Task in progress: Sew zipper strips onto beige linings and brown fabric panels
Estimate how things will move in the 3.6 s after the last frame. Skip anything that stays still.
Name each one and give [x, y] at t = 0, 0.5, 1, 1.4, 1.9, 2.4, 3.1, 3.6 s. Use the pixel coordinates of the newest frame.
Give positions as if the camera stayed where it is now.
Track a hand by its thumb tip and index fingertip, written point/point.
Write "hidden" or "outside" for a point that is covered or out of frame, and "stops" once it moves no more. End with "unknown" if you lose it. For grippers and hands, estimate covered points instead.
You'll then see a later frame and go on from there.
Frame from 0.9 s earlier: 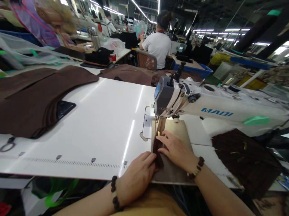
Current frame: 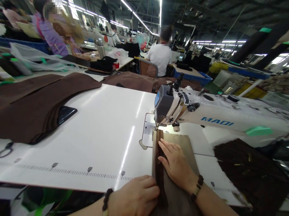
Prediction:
beige lining piece: [177, 173] [176, 173] [175, 172] [176, 170] [177, 166] stops
left hand: [159, 207]/[151, 208] outside [153, 150]/[157, 144] [156, 149]/[157, 142] [157, 146]/[159, 137] [161, 196]/[164, 189] [162, 206]/[161, 206] [162, 206]/[161, 205]
right hand: [161, 156]/[158, 144] [161, 157]/[155, 144] [160, 158]/[154, 145] [161, 156]/[156, 143] [162, 150]/[157, 138] [161, 150]/[158, 138] [162, 149]/[158, 137] [162, 148]/[157, 137]

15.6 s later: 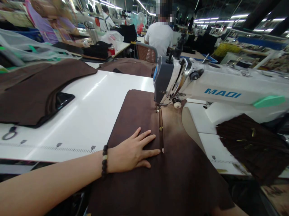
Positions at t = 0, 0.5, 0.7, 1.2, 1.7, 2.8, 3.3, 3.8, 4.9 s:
beige lining piece: hidden hidden [190, 126] [190, 126] [188, 123] [185, 115] [185, 112] [185, 112] [186, 114]
dark brown zipper strip: hidden hidden [161, 129] [161, 129] [162, 129] [160, 117] [160, 113] [160, 112] [159, 110]
brown fabric panel with slit: [156, 147] [157, 146] [157, 146] [156, 143] [156, 143] [155, 130] [154, 124] [153, 122] [153, 118]
left hand: [152, 166]/[161, 152] [156, 168]/[163, 154] [156, 169]/[163, 154] [156, 169]/[162, 155] [159, 170]/[164, 154] [157, 141]/[161, 133] [156, 131]/[160, 125] stops

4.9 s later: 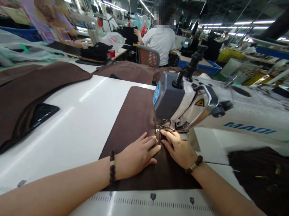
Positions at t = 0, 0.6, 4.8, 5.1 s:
beige lining piece: [193, 139] hidden [189, 182] [185, 184]
brown fabric panel with slit: [153, 141] [149, 129] [195, 142] [194, 143]
left hand: [157, 161]/[161, 149] [157, 148]/[160, 138] [158, 130]/[159, 132] [157, 144]/[155, 135]
right hand: [164, 140]/[160, 133] [165, 132]/[162, 133] [163, 172]/[161, 145] [161, 173]/[158, 138]

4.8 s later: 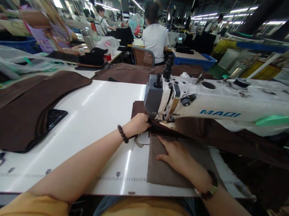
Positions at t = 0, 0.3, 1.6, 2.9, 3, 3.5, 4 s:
brown fabric panel with slit: [185, 131] [185, 132] [184, 137] [179, 139] [179, 139] [179, 139] [176, 138]
left hand: [153, 123]/[154, 125] [153, 136]/[151, 128] [154, 133]/[152, 136] [155, 147]/[154, 129] stops
right hand: [158, 157]/[157, 136] [157, 158]/[154, 130] unknown

